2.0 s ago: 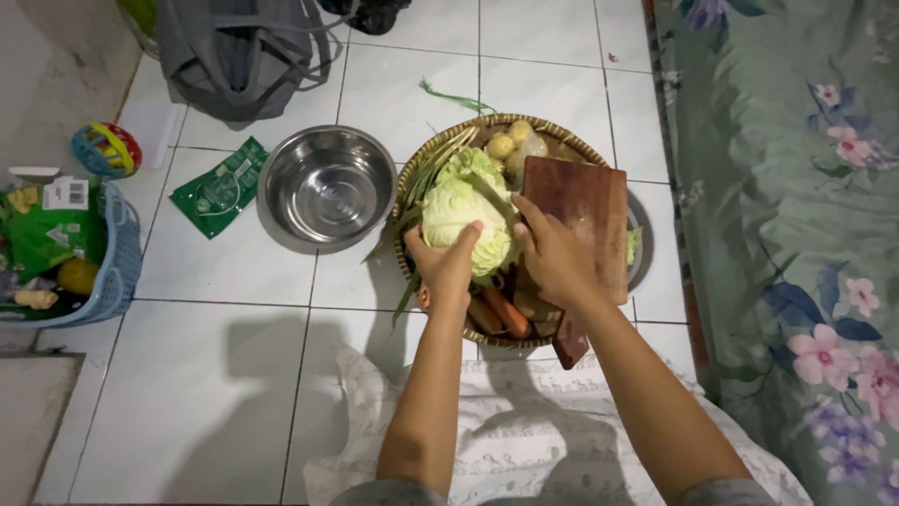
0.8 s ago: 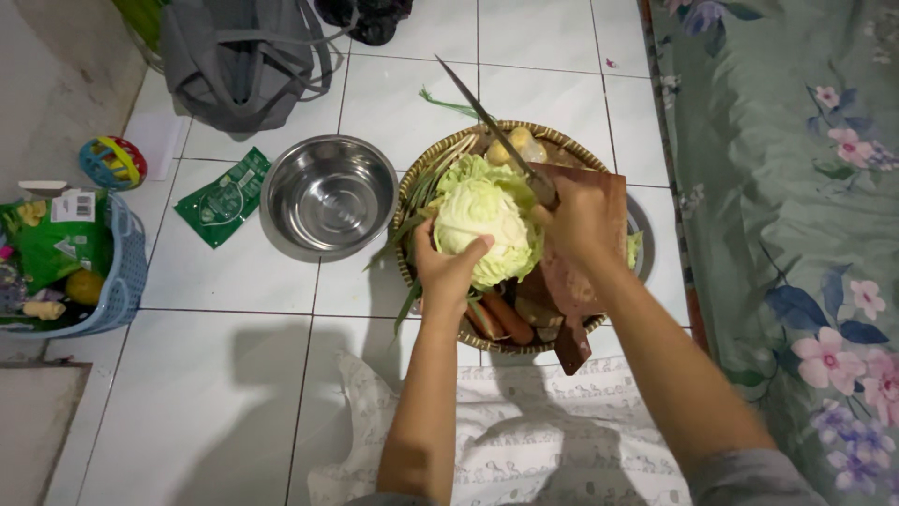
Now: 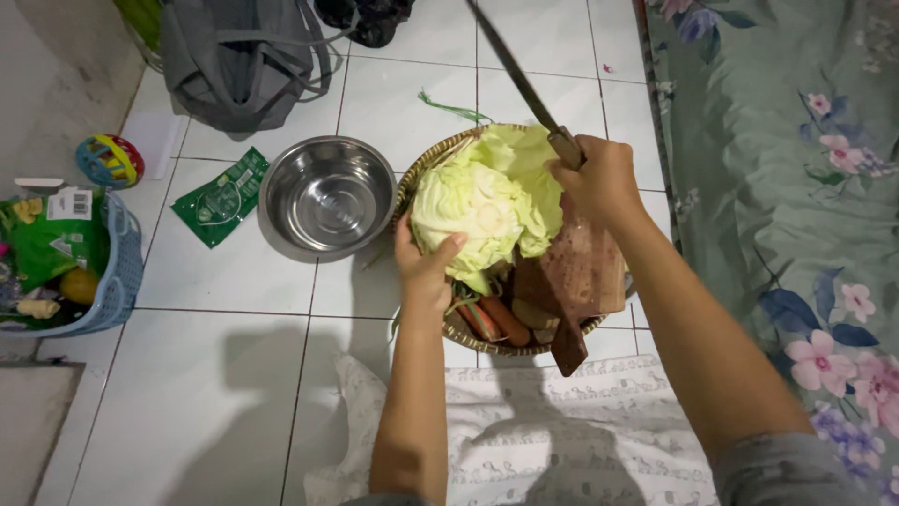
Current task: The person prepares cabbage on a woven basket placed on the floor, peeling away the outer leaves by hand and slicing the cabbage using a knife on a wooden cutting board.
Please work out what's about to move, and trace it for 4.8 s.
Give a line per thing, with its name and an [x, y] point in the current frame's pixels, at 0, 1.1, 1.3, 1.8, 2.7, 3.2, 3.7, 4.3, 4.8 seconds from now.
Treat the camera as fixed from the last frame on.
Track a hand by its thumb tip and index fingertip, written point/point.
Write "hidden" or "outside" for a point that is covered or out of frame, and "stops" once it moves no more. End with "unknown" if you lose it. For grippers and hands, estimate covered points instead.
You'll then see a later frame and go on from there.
pale green cabbage head: [465, 215] [455, 202] [456, 202] [447, 196] [451, 201] [454, 203] [473, 209] [471, 247] [472, 278]
large kitchen knife: [531, 96] [464, 78] [477, 63] [486, 80] [511, 113] [543, 106] [535, 89] [622, 44] [567, 58]
large cabbage leaf: [530, 177] [523, 159] [525, 154] [510, 156] [511, 167] [523, 169] [528, 157] [563, 165] [563, 183]
left hand: [464, 239]/[427, 203] [436, 239]/[420, 196] [435, 242]/[420, 199] [423, 239]/[407, 200] [411, 230]/[413, 211] [409, 228]/[420, 210] [423, 231]/[431, 216] [415, 231]/[440, 225] [436, 255]/[449, 226]
right hand: [551, 165]/[572, 172] [536, 137]/[551, 124] [543, 125]/[558, 118] [528, 155]/[535, 124] [533, 193]/[551, 170] [560, 180]/[572, 171] [565, 153]/[571, 130] [636, 111]/[641, 105] [619, 114]/[625, 109]

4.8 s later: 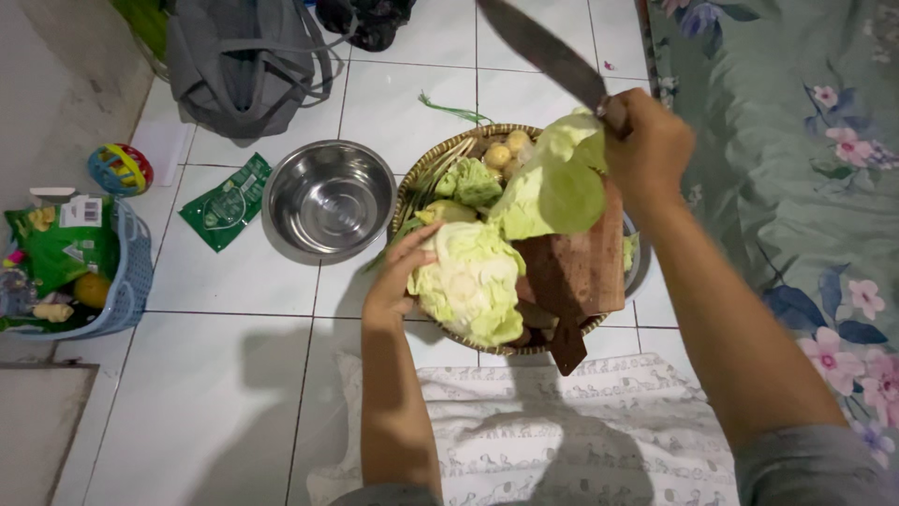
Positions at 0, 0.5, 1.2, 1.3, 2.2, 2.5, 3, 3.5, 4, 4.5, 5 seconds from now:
pale green cabbage head: [469, 278] [446, 255] [436, 253] stops
large kitchen knife: [558, 59] [669, 118] [646, 253] [650, 251] [657, 298] [661, 297] [647, 293] [632, 286] [604, 263] [593, 241] [592, 237]
large cabbage leaf: [556, 183] [592, 188] [599, 233] [602, 222] [592, 224] [588, 224] [584, 228] [586, 229] [587, 224] [586, 223] [574, 222]
left hand: [432, 256]/[445, 227] [409, 240]/[409, 233] [564, 269]/[550, 265] [607, 281]/[600, 271] [591, 271]/[588, 261] [595, 271]/[587, 261] [596, 274]/[590, 262] [597, 283]/[586, 271] [593, 270]/[578, 264] [588, 263]/[578, 261] [573, 254]/[563, 246]
right hand: [611, 114]/[616, 108] [655, 153]/[661, 151] [593, 272]/[597, 276] [596, 271]/[596, 274] [694, 359]/[678, 313] [694, 356]/[679, 311] [675, 343]/[661, 303] [660, 338]/[648, 300] [632, 317]/[623, 279] [624, 300]/[611, 254] [615, 289]/[612, 249]

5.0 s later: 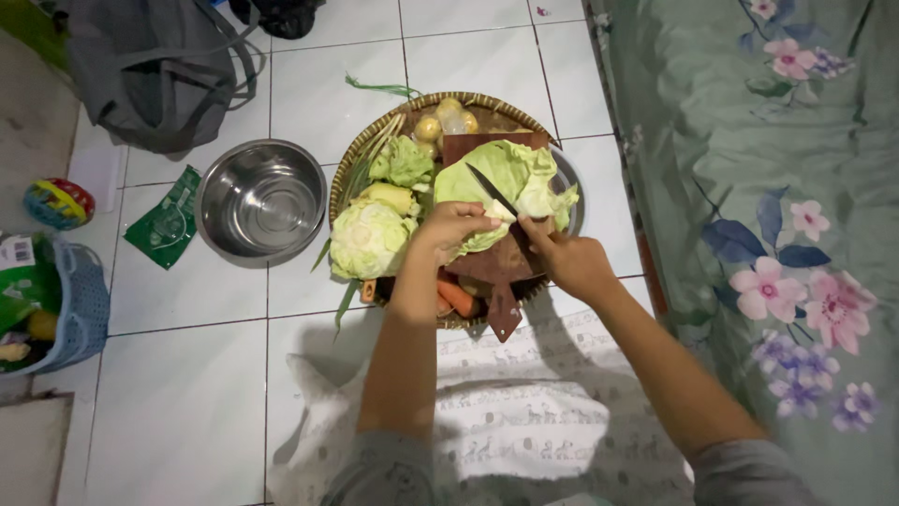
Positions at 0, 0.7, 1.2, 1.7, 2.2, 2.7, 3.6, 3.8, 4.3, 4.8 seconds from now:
large kitchen knife: [506, 204] [502, 197] [551, 177] [547, 105] [512, 145] [526, 243] [510, 238] [512, 240] [530, 242] [555, 255]
large cabbage leaf: [494, 190] [469, 216] [449, 206] [489, 227] [484, 226] [477, 222] [456, 221] stops
crumpled cabbage leaf half: hidden [519, 165] [525, 155] [507, 156] [504, 139] stops
left hand: [495, 223]/[490, 216] [487, 255]/[480, 247] [504, 239]/[491, 233] [513, 264]/[513, 250] [516, 255]/[507, 240] [517, 252]/[507, 237] [506, 270]/[494, 234] [503, 269]/[496, 248] [512, 258]/[509, 242] [523, 246]/[508, 236]
right hand: [537, 252]/[525, 213] [528, 232]/[511, 196] [561, 223]/[569, 198] [537, 161]/[540, 152] [531, 178]/[531, 151] [575, 286]/[541, 243] [532, 267]/[507, 225] [536, 266]/[514, 226] [570, 270]/[543, 237] [606, 289]/[571, 252]

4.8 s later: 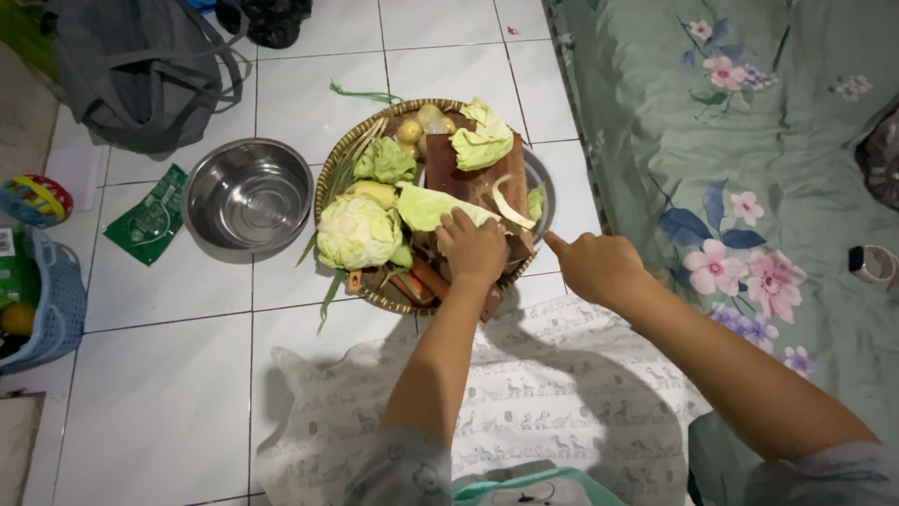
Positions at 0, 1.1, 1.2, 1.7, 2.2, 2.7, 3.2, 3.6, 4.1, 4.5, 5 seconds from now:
large kitchen knife: [531, 232] [533, 232] [530, 232] [555, 244] [553, 247] [546, 252] [539, 252] [531, 244] [539, 235] [568, 245] [608, 235]
large cabbage leaf: [437, 208] [463, 221] [460, 220] [455, 221] [464, 215] [461, 217] [458, 219] [458, 219] [464, 215] [472, 217] [472, 217]
white cabbage rib strip: [507, 205] [507, 205] [507, 205] [507, 205] [514, 209] [516, 212] [518, 214] [518, 216] [520, 204] [519, 210] [509, 178]
left hand: [502, 229]/[488, 221] [509, 243]/[508, 207] [509, 242]/[507, 206] [509, 241]/[508, 207] [509, 226]/[508, 212] [510, 233]/[506, 210] [506, 236]/[504, 208] [506, 240]/[505, 208] [506, 240]/[506, 200] [500, 208]/[508, 194] [487, 175]/[490, 163]
right hand: [576, 260]/[545, 230] [559, 254]/[544, 235] [558, 257]/[545, 237] [600, 272]/[568, 239] [601, 286]/[571, 251] [582, 307]/[560, 260] [576, 311]/[556, 265] [570, 297]/[546, 256] [584, 277]/[555, 246] [606, 277]/[584, 251] [646, 281]/[627, 249]

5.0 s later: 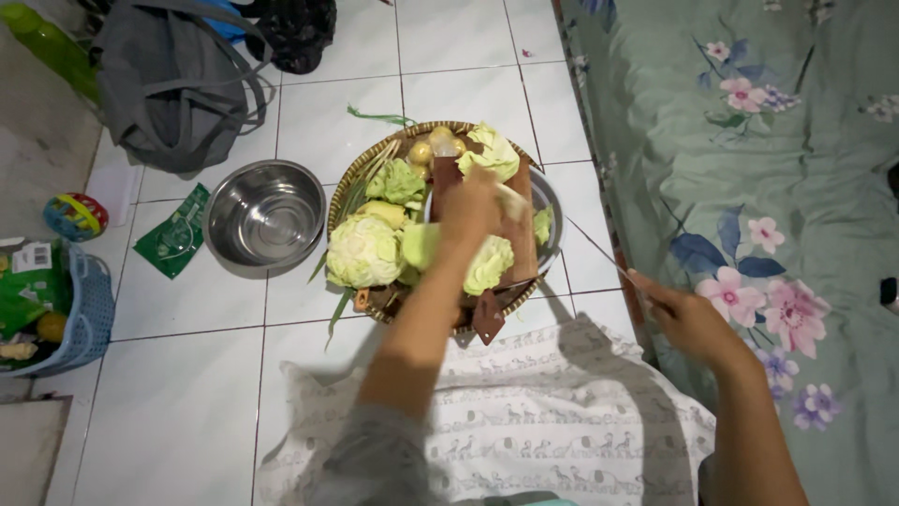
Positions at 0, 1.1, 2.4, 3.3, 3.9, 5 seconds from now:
large kitchen knife: [611, 260] [509, 267] [528, 279] [567, 264] [552, 251] [549, 265]
large cabbage leaf: [464, 256] [483, 234] [505, 231] [459, 214] [453, 199] [453, 199]
small cabbage leaf piece: hidden hidden [445, 233] [485, 237] [513, 241] [506, 239]
left hand: [489, 198]/[493, 186] [456, 248]/[442, 225] [432, 221]/[429, 214] [445, 212]/[438, 212] [505, 230]/[503, 215] [499, 266]/[501, 249]
right hand: [650, 309]/[631, 274] [540, 306]/[520, 267] [545, 315]/[541, 276] [569, 289]/[562, 289] [565, 296]/[565, 257] [581, 308]/[565, 274]

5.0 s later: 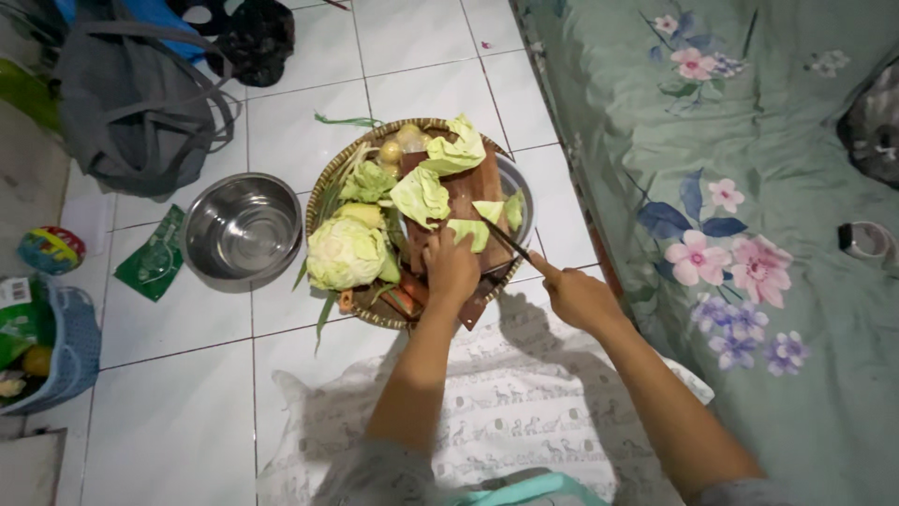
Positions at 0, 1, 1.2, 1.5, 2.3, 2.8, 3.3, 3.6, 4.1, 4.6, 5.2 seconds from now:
large kitchen knife: [517, 247] [501, 231] [505, 231] [547, 255] [515, 259] [503, 258] [477, 241] [506, 277] [504, 244] [520, 234] [483, 241]
large cabbage leaf: [420, 195] [420, 195] [420, 195] [420, 195] [420, 195] [420, 195] [420, 195] [420, 195] [422, 195] [441, 232] [466, 235]
small cabbage leaf piece: [475, 228] [478, 220] [479, 222] [478, 221] [474, 222] [471, 231] [475, 216] [472, 219] [498, 210] [511, 202] [511, 202]
left hand: [470, 254]/[471, 238] [471, 239]/[476, 234] [473, 241]/[476, 238] [472, 240]/[477, 234] [475, 245]/[474, 237] [460, 245]/[462, 233] [459, 243]/[462, 235] [457, 229]/[461, 231] [417, 216]/[404, 208] [423, 226]/[414, 218] [463, 240]/[447, 214]
right hand: [552, 285]/[534, 255] [534, 261]/[513, 233] [541, 258]/[520, 230] [588, 287]/[564, 257] [547, 297]/[529, 264] [525, 295]/[517, 259] [506, 282]/[490, 242] [539, 314]/[521, 276] [526, 283]/[515, 250] [536, 270]/[532, 235] [516, 274]/[498, 239]

